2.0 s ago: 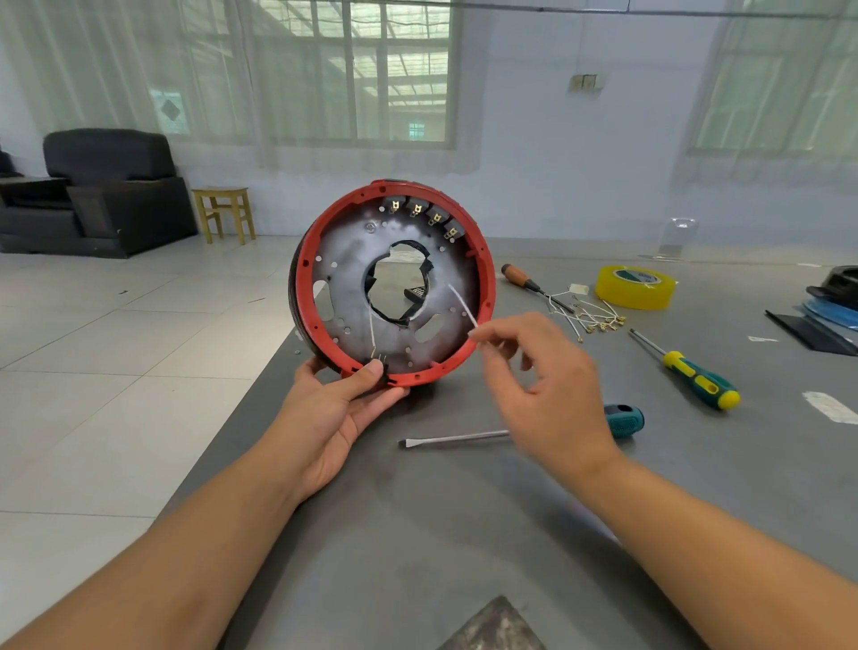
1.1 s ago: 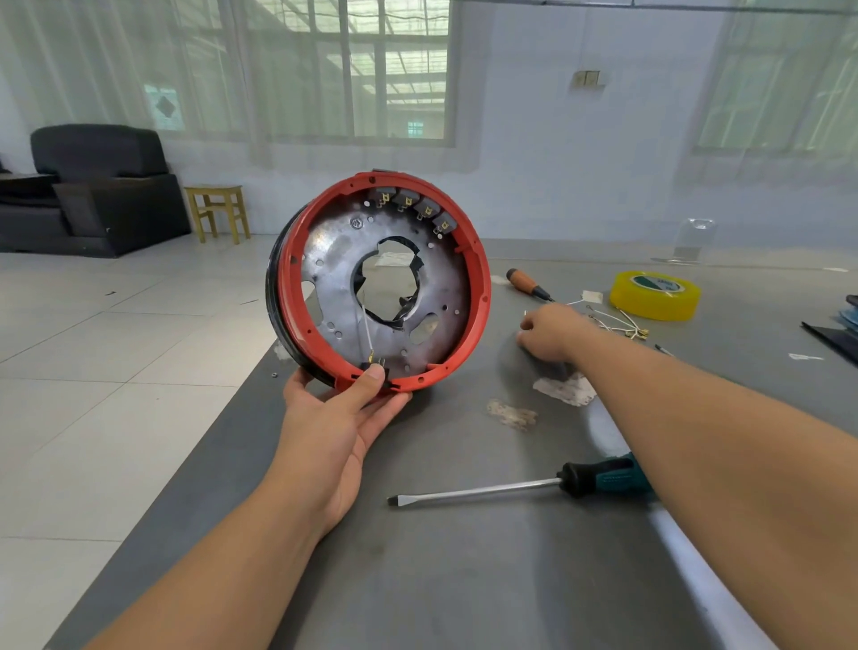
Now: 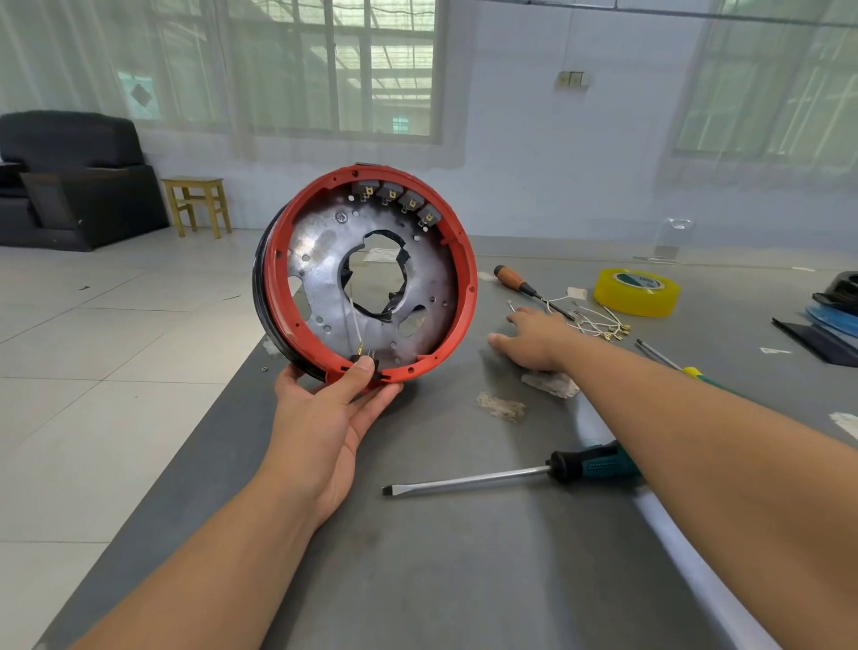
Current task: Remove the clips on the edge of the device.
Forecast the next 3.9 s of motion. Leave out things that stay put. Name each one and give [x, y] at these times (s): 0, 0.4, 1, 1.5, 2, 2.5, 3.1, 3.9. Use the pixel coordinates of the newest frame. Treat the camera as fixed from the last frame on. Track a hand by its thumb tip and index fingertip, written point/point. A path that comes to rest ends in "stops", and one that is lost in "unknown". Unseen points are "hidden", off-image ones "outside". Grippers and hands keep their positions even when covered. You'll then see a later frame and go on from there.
round red and black device: [369, 275] [379, 268] [393, 283] [375, 293] [357, 289] [388, 293] [436, 303] [450, 306]
teal-handled flathead screwdriver: [540, 470] [540, 470] [540, 470] [540, 470] [546, 482] [552, 433] [555, 434] [568, 436]
short white wire with brass terminals: [357, 327] [361, 328] [384, 353] [367, 357] [356, 360] [375, 365] [397, 384] [404, 390]
small translucent square clip: hidden hidden hidden hidden hidden [340, 171] [448, 196] [477, 217]
left hand: [369, 361]/[335, 344] [374, 364]/[368, 348] [385, 386]/[403, 386] [369, 389]/[385, 387] [366, 402]/[379, 392] [370, 417]/[379, 394] [374, 420]/[353, 360] [379, 415]/[354, 362]
right hand: [490, 332]/[512, 320] [478, 308]/[467, 312] [480, 357]/[482, 309] [478, 367]/[483, 327] [527, 478]/[552, 462] [550, 424]/[575, 435] [553, 428]/[574, 423] [558, 430]/[579, 421]

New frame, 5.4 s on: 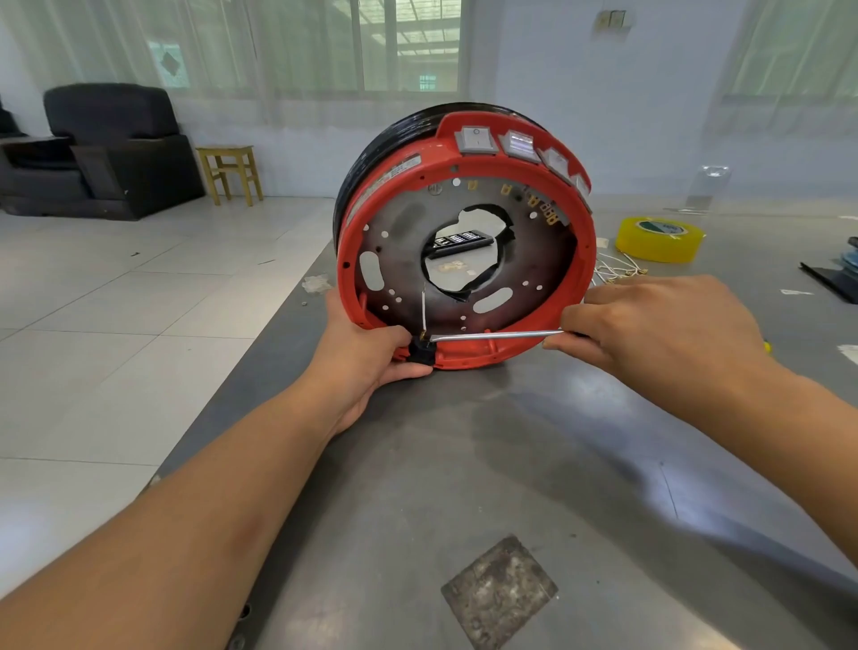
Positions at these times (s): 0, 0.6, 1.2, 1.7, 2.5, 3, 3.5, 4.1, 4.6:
round red and black device: [464, 237] [438, 230] [459, 235] [472, 240] [463, 237] [455, 236] [429, 229] [415, 230] [406, 228]
teal-handled flathead screwdriver: [563, 332] [545, 349] [560, 335] [555, 341] [549, 347] [552, 337] [568, 363] [573, 371] [573, 371]
short white wire with brass terminals: [424, 314] [409, 302] [420, 310] [426, 314] [435, 405] [435, 405] [435, 405] [435, 405] [446, 396]
small translucent square clip: [476, 141] [420, 115] [468, 133] [494, 146] [465, 131] [456, 127] [422, 111] hidden hidden
left hand: [410, 342]/[388, 293] [403, 339]/[385, 294] [407, 339]/[385, 292] [409, 341]/[387, 290] [410, 343]/[397, 299] [407, 337]/[385, 293] [399, 319]/[370, 294] [396, 295]/[376, 295] [395, 289]/[377, 297]
right hand: [549, 341]/[589, 347] [538, 353]/[560, 360] [548, 341]/[567, 335] [543, 349]/[564, 343] [538, 350]/[562, 353] [549, 333]/[573, 351] [569, 361]/[573, 364] [471, 389]/[477, 381] [466, 384]/[468, 383]

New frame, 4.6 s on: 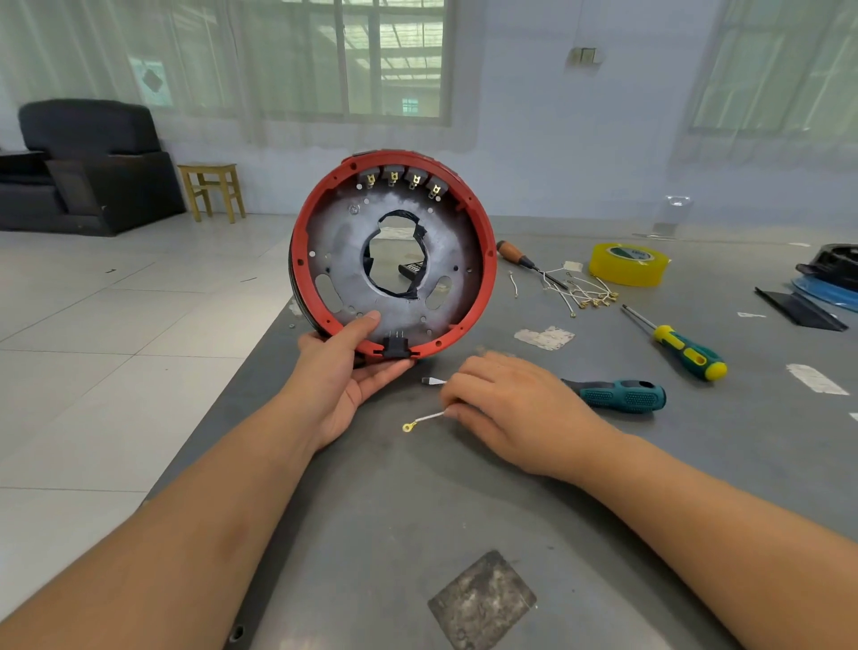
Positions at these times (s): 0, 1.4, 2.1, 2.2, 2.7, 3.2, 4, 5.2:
round red and black device: [393, 256] [386, 250] [392, 250] [392, 251] [394, 251] [394, 254] [402, 256] [446, 302]
teal-handled flathead screwdriver: [570, 391] [570, 391] [570, 391] [570, 391] [570, 391] [540, 411] [626, 344] [677, 340]
short white wire with brass terminals: [432, 417] hidden [512, 282] stops
left hand: [382, 314]/[364, 321] [371, 291]/[341, 305] [375, 289]/[346, 306] [374, 291]/[346, 307] [374, 289]/[348, 307] [371, 291]/[345, 305] [378, 292]/[352, 300] [422, 311]/[347, 267]
right hand: [450, 405]/[452, 404] [507, 276]/[507, 263] [483, 300]/[494, 282] [481, 298]/[497, 283] [495, 310]/[497, 300] [513, 408]/[528, 406] [608, 337]/[601, 327] [513, 309]/[524, 316]

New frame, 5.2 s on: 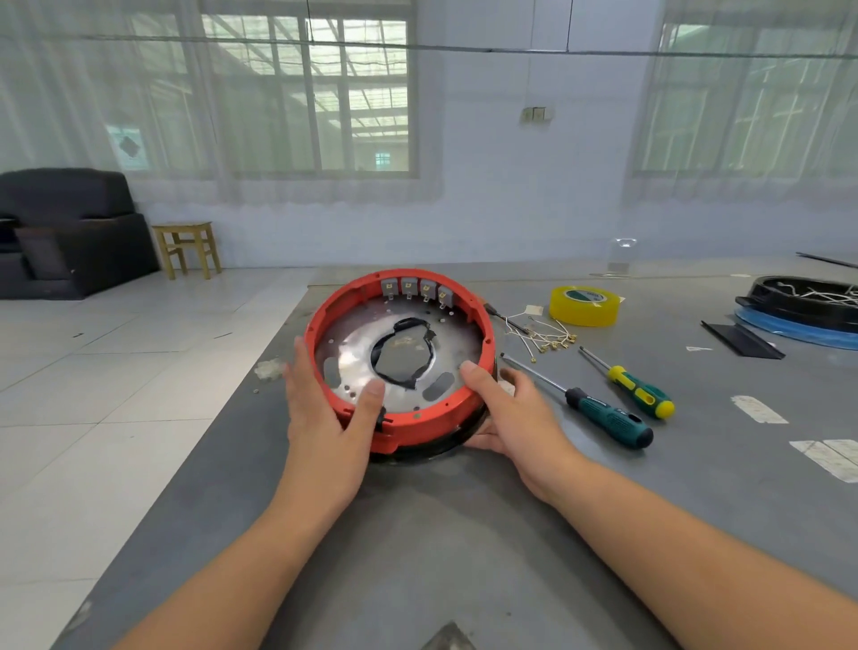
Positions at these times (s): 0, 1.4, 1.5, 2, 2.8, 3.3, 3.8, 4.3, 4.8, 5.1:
round red and black device: [399, 363] [395, 428] [396, 431] [394, 415] [384, 414] [381, 406] stops
teal-handled flathead screwdriver: [572, 397] [572, 397] [572, 397] [572, 397] [572, 397] [571, 417] [556, 403] [543, 455] [548, 446] [554, 437]
small translucent square clip: hidden [486, 422] [486, 434] [443, 445] [418, 449] [405, 439] stops
left hand: [374, 376]/[304, 335] [353, 401]/[337, 454] [350, 402]/[351, 446] [417, 412]/[415, 428] [410, 424]/[384, 435] [404, 426]/[380, 429] [391, 411]/[381, 386] [378, 393]/[389, 417] [387, 394]/[399, 402] [408, 406]/[417, 395]
right hand: [463, 367]/[481, 368] [455, 445]/[458, 365] [463, 451]/[457, 378] [418, 457]/[439, 393] [538, 393]/[544, 364] [561, 407]/[569, 404] [530, 394]/[532, 387] [503, 446]/[506, 411] [511, 419]/[523, 416] [519, 409]/[533, 414]

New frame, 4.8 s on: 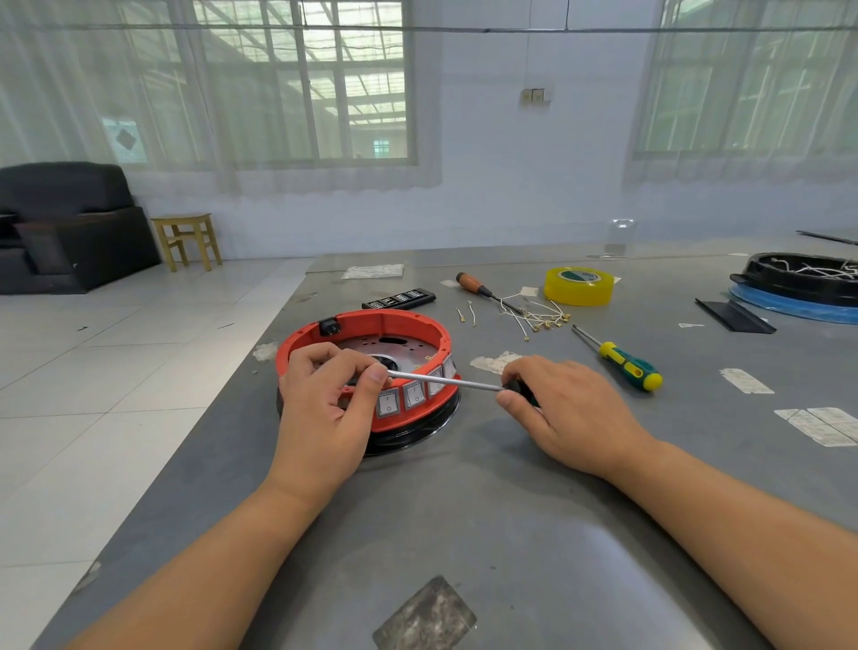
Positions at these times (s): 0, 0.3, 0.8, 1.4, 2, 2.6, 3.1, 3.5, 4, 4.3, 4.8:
round red and black device: [369, 375] [369, 375] [369, 375] [370, 377] [369, 377] [386, 380] [386, 376] [371, 375] [366, 377] [369, 377] [378, 379]
teal-handled flathead screwdriver: [507, 389] [516, 382] [522, 384] [531, 384] [530, 378] [539, 366] [558, 384] [554, 389] [535, 394] [516, 392] [494, 374]
small translucent square clip: [387, 402] [387, 402] [387, 402] [388, 402] [386, 401] [427, 398] [426, 396] [413, 393] [405, 395] [403, 398] [405, 405]
left hand: [376, 367]/[388, 374] [397, 378]/[406, 367] [395, 376]/[393, 366] [372, 388]/[382, 376] [365, 397]/[377, 383] [357, 393]/[365, 386] [422, 398]/[416, 371] [401, 385]/[406, 364] [391, 383]/[404, 365] [391, 385]/[404, 367] [396, 395]/[406, 376]
right hand: [499, 391]/[512, 389] [507, 381]/[522, 388] [510, 378]/[524, 388] [518, 380]/[546, 400] [522, 377]/[553, 401] [525, 366]/[556, 389] [537, 385]/[583, 396] [524, 388]/[583, 403] [513, 393]/[567, 402] [506, 395]/[558, 398] [490, 374]/[532, 366]

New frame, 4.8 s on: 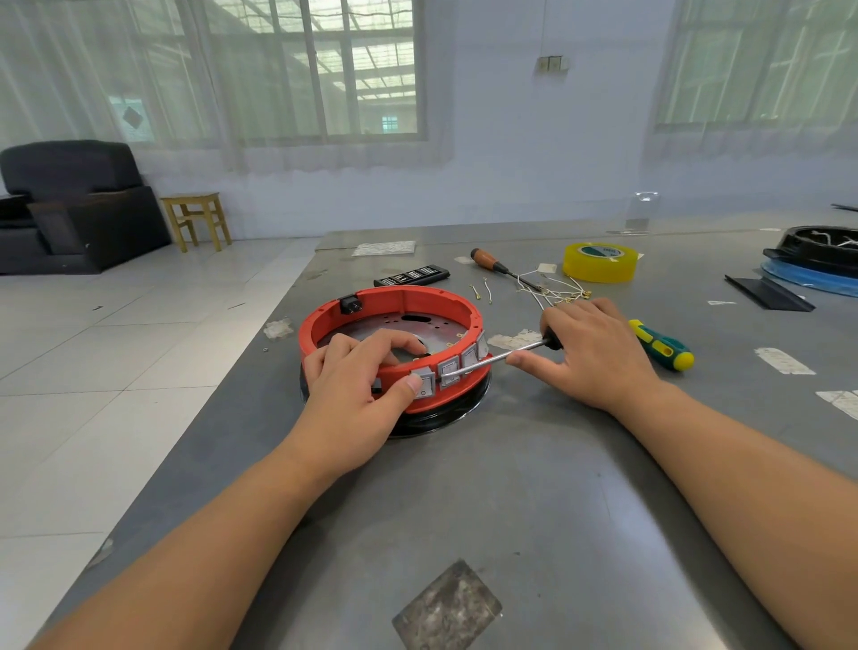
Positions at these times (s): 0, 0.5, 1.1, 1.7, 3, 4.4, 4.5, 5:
teal-handled flathead screwdriver: [543, 343] [546, 347] [568, 386] [568, 382] [534, 345] [501, 426] stops
small translucent square clip: [425, 382] [424, 383] [421, 381] [419, 379] [416, 386] [420, 386] [419, 388] [485, 358]
left hand: [412, 373]/[423, 353] [414, 377]/[426, 374] [414, 370]/[420, 368] [414, 370]/[420, 364] [409, 371]/[421, 365] [421, 377]/[408, 347] [422, 376]/[405, 346] [403, 349]/[421, 349]
right hand: [511, 352]/[554, 344] [513, 353]/[558, 353] [527, 384]/[598, 404] [525, 381]/[600, 401] [505, 352]/[547, 345] [412, 416]/[419, 359] [408, 407]/[410, 363] [469, 375]/[481, 338]

